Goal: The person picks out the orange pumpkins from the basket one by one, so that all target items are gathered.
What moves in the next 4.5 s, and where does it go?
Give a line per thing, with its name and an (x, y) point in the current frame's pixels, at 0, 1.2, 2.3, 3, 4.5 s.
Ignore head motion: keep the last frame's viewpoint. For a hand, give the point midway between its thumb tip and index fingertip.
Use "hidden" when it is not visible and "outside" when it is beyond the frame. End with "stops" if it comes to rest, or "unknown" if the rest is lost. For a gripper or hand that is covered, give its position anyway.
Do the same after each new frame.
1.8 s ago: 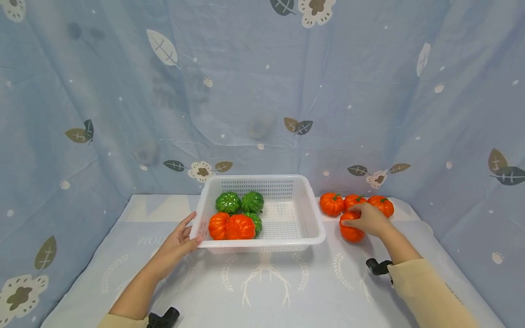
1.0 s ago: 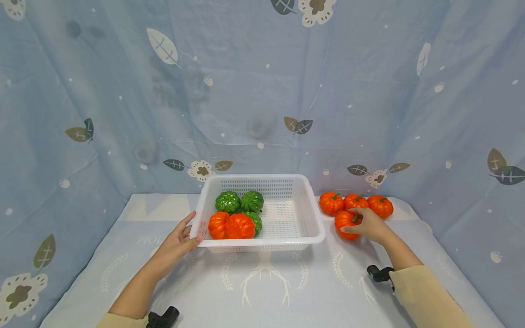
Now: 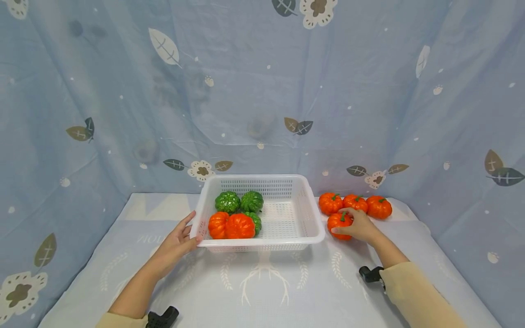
right hand: (334, 221) (340, 223) (331, 206) (277, 208) (240, 220)

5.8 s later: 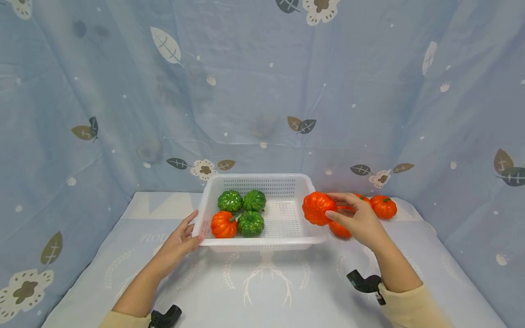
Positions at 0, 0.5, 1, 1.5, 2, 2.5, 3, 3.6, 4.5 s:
orange pumpkin: (319, 209) (360, 216) (379, 222) (384, 223) (382, 224) (379, 227) (377, 231) (374, 230) (372, 229)
right hand: (324, 205) (365, 211) (381, 219) (385, 220) (381, 219) (381, 221) (383, 228) (377, 230) (375, 226)

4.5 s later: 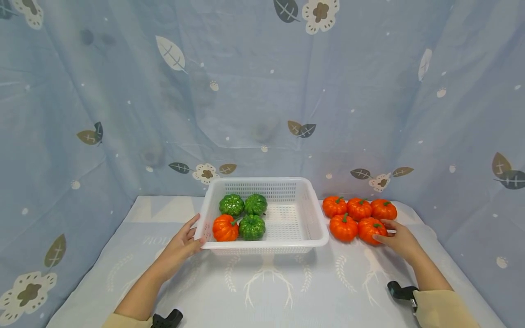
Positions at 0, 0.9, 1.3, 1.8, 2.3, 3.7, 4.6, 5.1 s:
right hand: (376, 229) (375, 227) (375, 220) (348, 208) (298, 206) (219, 224) (216, 227) (217, 219)

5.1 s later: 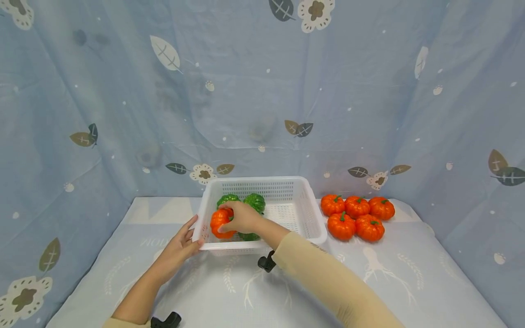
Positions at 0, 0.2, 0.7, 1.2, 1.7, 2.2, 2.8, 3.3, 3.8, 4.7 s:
orange pumpkin: (223, 223) (226, 219) (245, 206) (282, 199) (337, 198) (383, 208) (405, 221) (402, 229) stops
right hand: (215, 219) (218, 214) (237, 202) (275, 194) (332, 192) (378, 199) (401, 212) (400, 219) (398, 218) (403, 227)

